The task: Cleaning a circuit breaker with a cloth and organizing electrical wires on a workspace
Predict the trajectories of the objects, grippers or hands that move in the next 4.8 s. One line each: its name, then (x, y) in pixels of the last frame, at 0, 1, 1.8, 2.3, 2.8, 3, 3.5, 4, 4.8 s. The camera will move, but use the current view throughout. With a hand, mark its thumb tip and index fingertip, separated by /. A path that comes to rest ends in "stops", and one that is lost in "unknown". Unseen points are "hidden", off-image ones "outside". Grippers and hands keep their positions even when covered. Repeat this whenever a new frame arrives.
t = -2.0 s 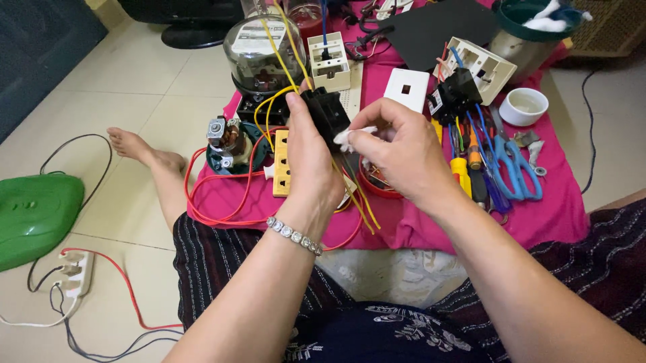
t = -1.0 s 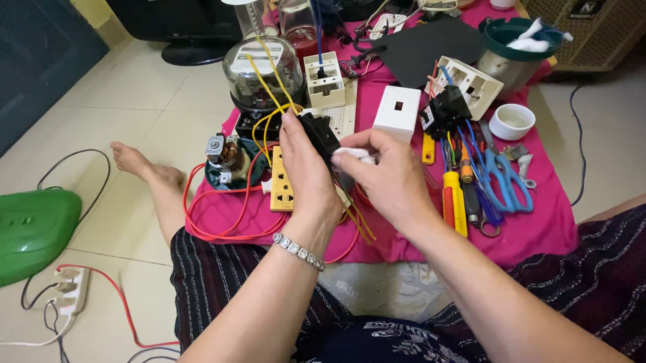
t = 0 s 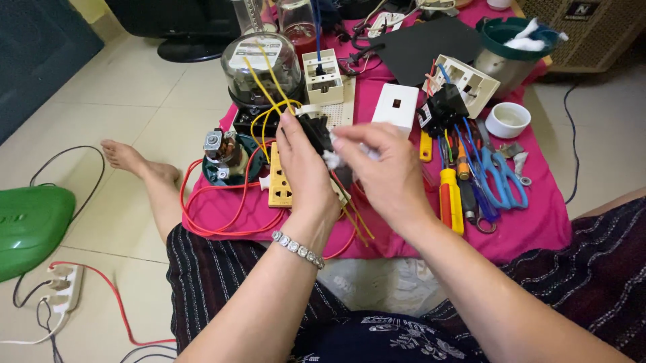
crumpled white cleaning cloth: (348, 153) (352, 156) (358, 149) (360, 149) (363, 150) (362, 153) (364, 150) stops
left hand: (286, 108)/(292, 107) (286, 105)/(289, 105) (315, 93)/(309, 103) (311, 96)/(305, 106) (319, 101)/(309, 110) (323, 100)/(312, 109) (322, 108)/(317, 115) (323, 103)/(304, 113) (326, 103)/(317, 115)

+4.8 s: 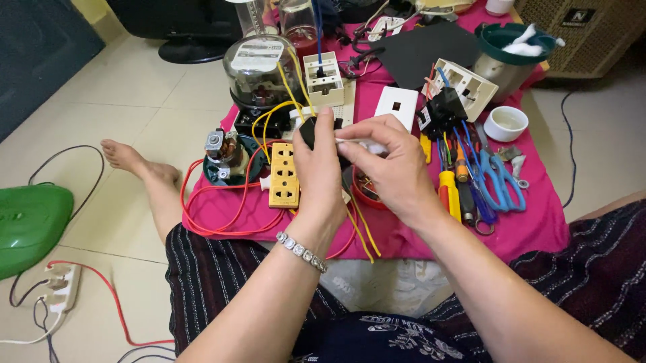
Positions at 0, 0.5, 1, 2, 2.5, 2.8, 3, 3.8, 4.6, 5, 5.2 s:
black circuit breaker with yellow wires: (322, 140) (348, 148) (332, 148) (343, 157) (354, 156) (351, 158) (357, 160) (366, 166) (373, 174) stops
crumpled white cleaning cloth: (365, 146) (380, 135) (361, 144) (366, 142) (382, 125) (384, 139) (393, 138) (402, 138) (394, 139) (408, 131) (390, 139)
left hand: (328, 104)/(318, 116) (345, 109)/(346, 125) (321, 117)/(319, 122) (333, 124)/(333, 128) (344, 124)/(339, 125) (354, 126)/(343, 133) (364, 127)/(359, 136) (384, 138)/(373, 142) (380, 137)/(376, 153) (386, 139)/(379, 151) (386, 139)/(382, 156)
right hand: (338, 146)/(338, 131) (356, 133)/(360, 118) (345, 143)/(345, 125) (351, 141)/(350, 131) (385, 116)/(384, 110) (365, 133)/(358, 124) (365, 136)/(363, 126) (378, 139)/(374, 134) (375, 141)/(370, 135) (385, 129)/(383, 124) (375, 139)/(369, 134)

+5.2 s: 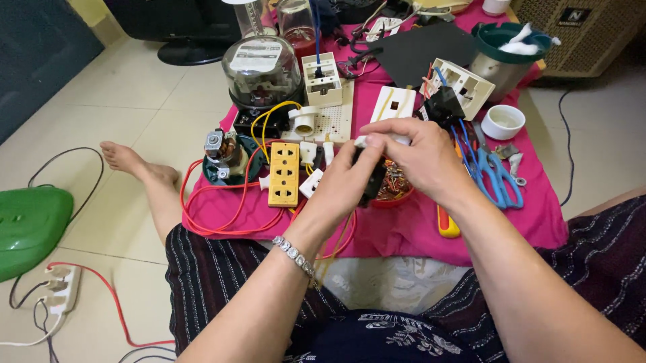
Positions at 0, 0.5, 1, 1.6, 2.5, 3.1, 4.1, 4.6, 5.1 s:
black circuit breaker with yellow wires: (370, 176) (368, 173) (358, 163) (366, 172) (365, 168) (372, 184) (363, 180) (368, 185) (369, 172)
crumpled white cleaning cloth: (389, 140) (402, 117) (411, 130) (405, 139) (384, 160) (403, 133) (387, 165) (435, 132) (401, 142)
left hand: (384, 139)/(381, 157) (389, 152)/(368, 148) (349, 123)/(358, 131) (368, 135)/(365, 140) (380, 134)/(351, 117) (375, 152)/(364, 133) (384, 149)/(367, 130) (390, 169)/(378, 138) (381, 129)/(368, 145)
right hand: (374, 140)/(368, 135) (407, 115)/(401, 108) (397, 124)/(410, 108) (394, 121)/(408, 114) (372, 137)/(367, 142) (404, 115)/(406, 121) (371, 143)/(373, 152) (433, 115)/(436, 124) (402, 117)/(397, 124)

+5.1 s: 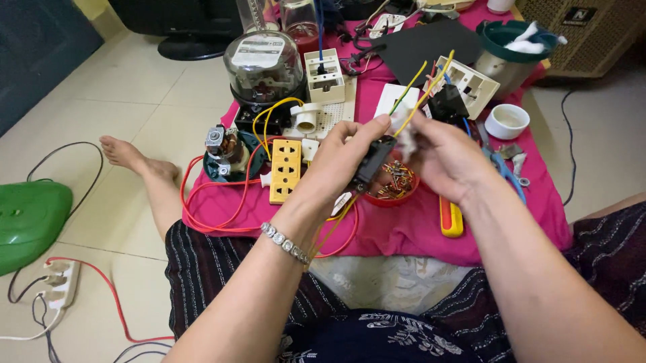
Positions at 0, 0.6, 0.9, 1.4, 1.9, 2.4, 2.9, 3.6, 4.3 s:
black circuit breaker with yellow wires: (372, 163) (372, 162) (374, 164) (373, 175) (368, 157) (384, 162) (376, 156) (391, 163) (391, 157)
crumpled white cleaning cloth: (406, 134) (396, 149) (386, 130) (474, 95) (381, 134) (424, 115) (450, 101) (476, 92) (436, 107)
left hand: (387, 119)/(373, 137) (339, 101)/(392, 146) (343, 104)/(393, 152) (360, 115)/(394, 165) (389, 166)/(369, 137) (404, 173)/(391, 132) (399, 161)/(391, 162) (412, 178)/(402, 175) (401, 171)/(391, 125)
right hand: (408, 108)/(402, 116) (385, 122)/(377, 134) (388, 123)/(378, 135) (490, 79)/(476, 78) (372, 124)/(376, 123) (422, 95)/(436, 89) (466, 79)/(467, 71) (476, 76)/(492, 61) (435, 94)/(467, 68)

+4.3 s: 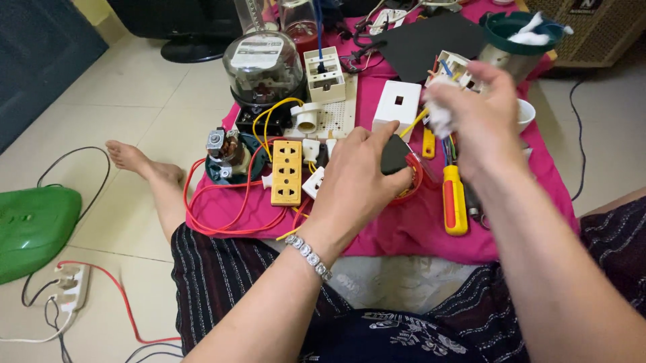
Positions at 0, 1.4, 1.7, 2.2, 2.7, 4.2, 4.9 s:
black circuit breaker with yellow wires: (395, 157) (384, 158) (392, 162) (373, 156) (381, 169) (328, 133) (350, 142)
crumpled white cleaning cloth: (440, 106) (401, 133) (429, 129) (467, 102) (435, 118) (338, 132) (383, 119)
left hand: (405, 171)/(393, 126) (389, 131)/(383, 139) (408, 146)/(400, 152) (360, 124)/(387, 136) (370, 135)/(399, 154) (312, 107)/(335, 117) (328, 105)/(358, 135)
right hand: (438, 93)/(471, 64) (390, 121)/(388, 126) (413, 111)/(417, 109) (481, 77)/(474, 80) (429, 104)/(422, 100) (334, 143)/(331, 125) (383, 112)/(396, 96)

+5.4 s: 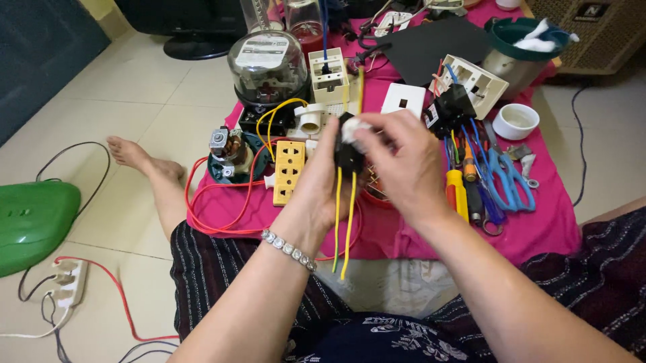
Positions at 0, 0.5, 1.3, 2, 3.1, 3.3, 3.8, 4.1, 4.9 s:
black circuit breaker with yellow wires: (349, 144) (336, 126) (285, 98) (314, 107) (331, 107) (319, 99) (317, 104) (326, 111) (316, 109)
crumpled white cleaning cloth: (355, 132) (359, 141) (355, 184) (365, 181) (375, 164) (363, 164) (365, 166) (369, 164) (356, 151)
left hand: (330, 111)/(358, 136) (308, 95)/(341, 117) (247, 82)/(289, 84) (281, 89)/(304, 96) (294, 81)/(326, 94) (280, 76)/(314, 93) (275, 77)/(311, 95) (286, 87)/(319, 104) (281, 88)/(308, 103)
right hand: (355, 134)/(358, 121) (356, 132)/(356, 116) (339, 171)/(338, 164) (345, 164)/(338, 168) (351, 135)/(360, 131) (347, 128)/(344, 160) (350, 156)/(351, 161) (356, 143)/(356, 154) (347, 135)/(345, 130)

